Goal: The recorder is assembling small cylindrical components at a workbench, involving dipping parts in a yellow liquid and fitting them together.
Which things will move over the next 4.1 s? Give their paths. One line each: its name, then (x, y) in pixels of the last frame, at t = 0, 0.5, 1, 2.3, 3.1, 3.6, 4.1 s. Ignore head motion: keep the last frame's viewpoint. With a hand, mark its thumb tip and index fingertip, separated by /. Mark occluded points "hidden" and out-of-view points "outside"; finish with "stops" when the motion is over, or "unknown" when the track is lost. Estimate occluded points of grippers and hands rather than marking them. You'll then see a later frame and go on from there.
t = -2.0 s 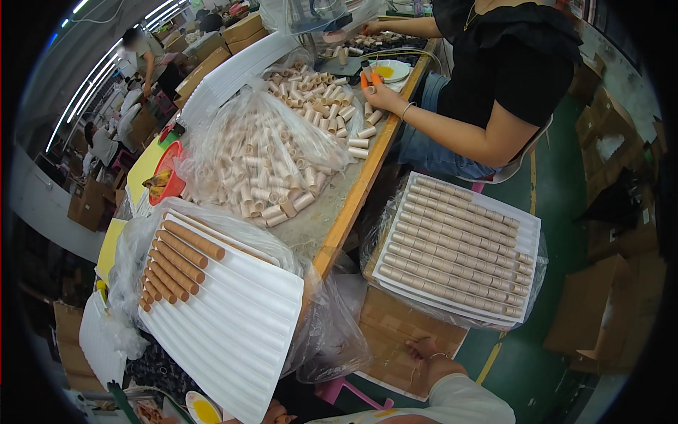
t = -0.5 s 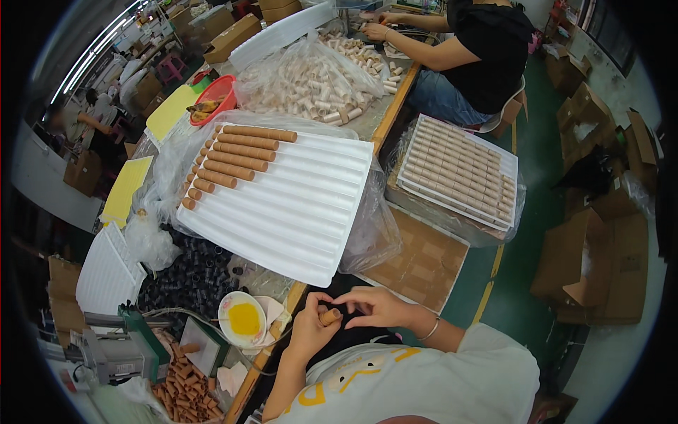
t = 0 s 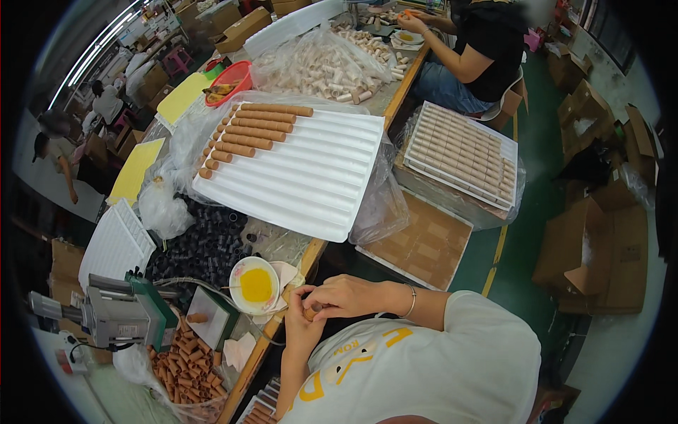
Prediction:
bunch of brown tubes: (311, 313) (291, 359) (284, 349) (207, 363) (236, 330) (290, 327) (311, 313)
left hand: (328, 309)/(313, 291) (313, 356)/(293, 335) (309, 340)/(263, 313) (212, 362)/(199, 354) (251, 324)/(245, 321) (313, 331)/(306, 324) (328, 313)/(320, 301)
right hand: (320, 320)/(317, 308) (303, 362)/(294, 357) (291, 358)/(284, 345) (291, 253)/(292, 247) (272, 315)/(263, 303) (315, 329)/(308, 317) (341, 280)/(337, 257)

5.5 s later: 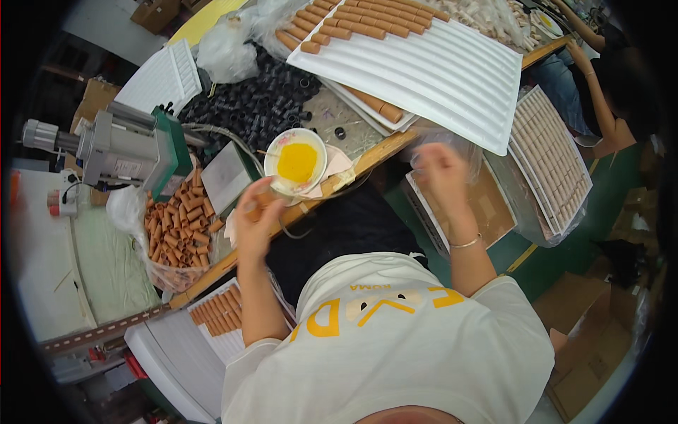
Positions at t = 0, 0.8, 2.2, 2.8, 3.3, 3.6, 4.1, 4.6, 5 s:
bunch of brown tubes: (257, 208) (212, 231) (274, 199) (247, 199) (238, 222) (201, 250) (201, 248) (234, 235) (238, 211)
black plastic insert: (340, 132) (338, 145) (291, 175) (262, 178) hidden hidden hidden hidden hidden
short brown sleeve: hidden hidden (286, 184) (255, 183) hidden hidden hidden hidden hidden
brown lipstick tube: hidden hidden hidden (300, 105) (237, 204) (218, 171) (217, 177) stops
short brown sleeve: hidden hidden hidden hidden hidden hidden (206, 232) (245, 217) (257, 194)
black plastic insert: hidden hidden hidden hidden hidden hidden hidden (309, 122) (298, 169)
left hand: (280, 201)/(274, 189) (216, 231)/(209, 224) (292, 193)/(276, 185) (260, 193)/(245, 184) (244, 220)/(230, 212) (203, 247)/(193, 244) (209, 246)/(198, 242) (255, 222)/(235, 219) (253, 199)/(247, 194)
right hand: (425, 151)/(419, 153) (345, 153)/(342, 138) (304, 152)/(301, 138) (323, 105)/(319, 86) (261, 197)/(246, 189) (232, 179)/(226, 165) (314, 110)/(333, 110) (314, 124)/(317, 121) (306, 170)/(305, 168)

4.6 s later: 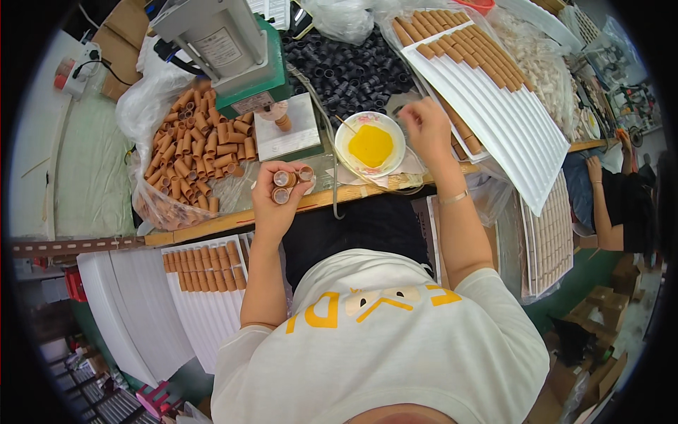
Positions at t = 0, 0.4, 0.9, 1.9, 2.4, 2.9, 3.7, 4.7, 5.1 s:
bunch of brown tubes: (282, 188) (297, 164) (322, 159) (282, 164) (271, 136) (256, 166) (336, 201) (175, 281) hidden
brown lipstick tube: (283, 121) (283, 121) (283, 121) (283, 121) (283, 121) (278, 149) (362, 186) hidden hidden
short brown sleeve: (304, 174) (326, 156) (342, 143) (304, 140) hidden hidden hidden hidden hidden
black plastic insert: (399, 112) (372, 151) (363, 145) (323, 144) hidden hidden hidden hidden hidden
brown lipstick tube: hidden hidden hidden (337, 147) (310, 116) (279, 117) stops
left hand: (311, 183)/(293, 171) (323, 159)/(313, 150) (336, 146)/(339, 143) (306, 146)/(285, 144) (286, 133)/(264, 125) (283, 166)/(263, 154) (357, 204)/(341, 187) (176, 274)/(176, 279) (165, 289)/(164, 288)
right hand: (403, 117)/(407, 116) (379, 154)/(381, 152) (374, 159)/(376, 154) (349, 158)/(348, 136) (312, 133)/(313, 116) (302, 146)/(305, 114) (387, 172)/(394, 174) (436, 119)/(436, 137) (433, 120)/(434, 137)

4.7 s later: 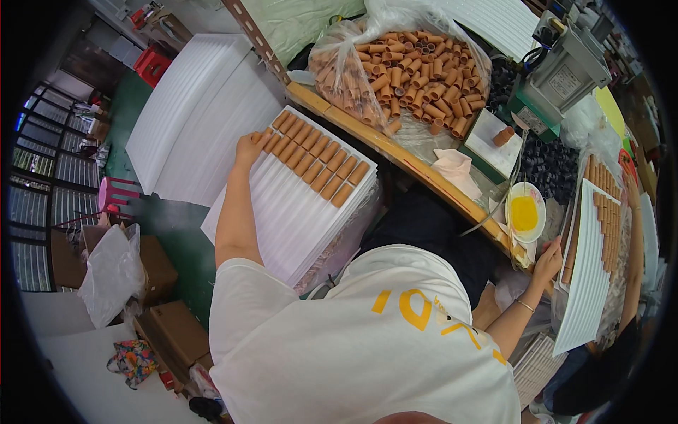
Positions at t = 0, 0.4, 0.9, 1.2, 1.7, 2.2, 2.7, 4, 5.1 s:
short brown sleeve: hidden hidden hidden hidden (428, 122) (432, 129) (518, 204) (556, 226) (570, 218)
black plastic insert: hidden hidden hidden hidden hidden (544, 209) (539, 217) (564, 241) hidden
left hand: (268, 136)/(262, 139) (246, 135)/(244, 134) (247, 151)/(249, 145) (247, 138)/(242, 131) (430, 135)/(431, 119) (440, 140)/(436, 131) (509, 209)/(519, 198) (557, 230)/(556, 221) (565, 227)/(568, 210)
right hand: (560, 238)/(545, 249) (557, 237)/(544, 247) (550, 239)/(545, 239) (550, 219)/(545, 224) (541, 193)/(542, 206) (547, 215)/(547, 217) (535, 227)/(541, 225) (569, 252)/(571, 252) (565, 245)/(581, 236)

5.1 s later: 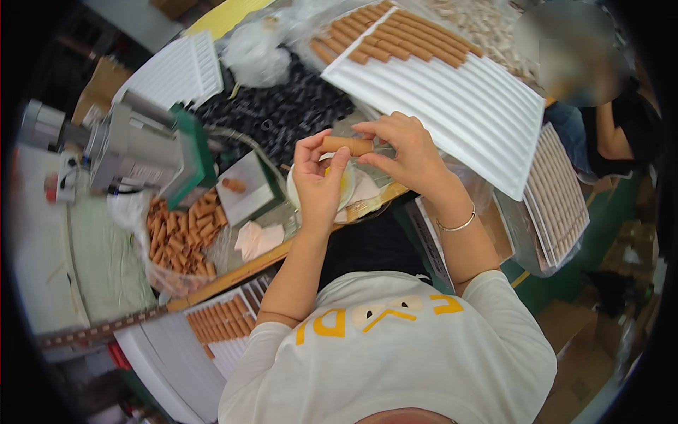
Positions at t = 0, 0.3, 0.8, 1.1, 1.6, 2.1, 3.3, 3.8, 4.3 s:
brown lipstick tube: (234, 184) (234, 184) (220, 220) (272, 249) (298, 235) hidden (211, 253) (261, 235) (283, 235)
brown lipstick tube: (359, 146) (305, 171) (241, 180) (234, 186) stops
short brown sleeve: hidden hidden hidden hidden hidden hidden (232, 237) (287, 207) (291, 211)
black plastic insert: hidden hidden hidden hidden hidden hidden (324, 185) (310, 199) (294, 205)
left hand: (344, 152)/(330, 137) (265, 196)/(238, 188) (229, 227)/(222, 212) (284, 254)/(270, 222) (306, 231)/(293, 217) (220, 255)/(208, 256) (222, 237)/(222, 245) (280, 214)/(273, 226) (302, 213)/(288, 223)
right hand: (364, 163)/(362, 134) (308, 188)/(305, 173) (250, 196)/(249, 171) (284, 250)/(276, 227) (313, 235)/(331, 228) (349, 117)/(358, 110) (338, 189)/(334, 185) (319, 201)/(316, 197) (308, 213)/(304, 203)

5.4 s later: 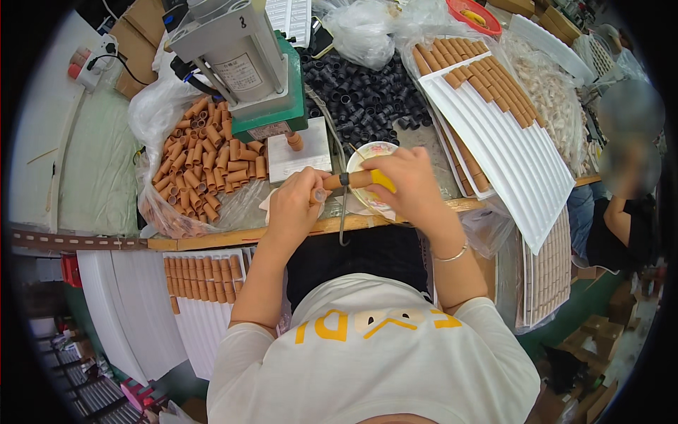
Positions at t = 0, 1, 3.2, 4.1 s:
brown lipstick tube: (319, 195) (253, 179) (272, 214) (323, 189)
brown lipstick tube: (295, 141) (271, 159) (273, 198) (326, 173)
brown lipstick tube: (361, 178) (297, 138) stops
short brown sleeve: hidden hidden (294, 197) (347, 175)
black plastic insert: hidden hidden (379, 183) (358, 168)
left hand: (322, 186)/(313, 188) (275, 173)/(260, 173) (294, 209)/(281, 194) (347, 185)/(334, 168)
right hand: (378, 182)/(376, 166) (304, 152)/(309, 132) (385, 185)/(385, 183) (484, 97)/(494, 94)

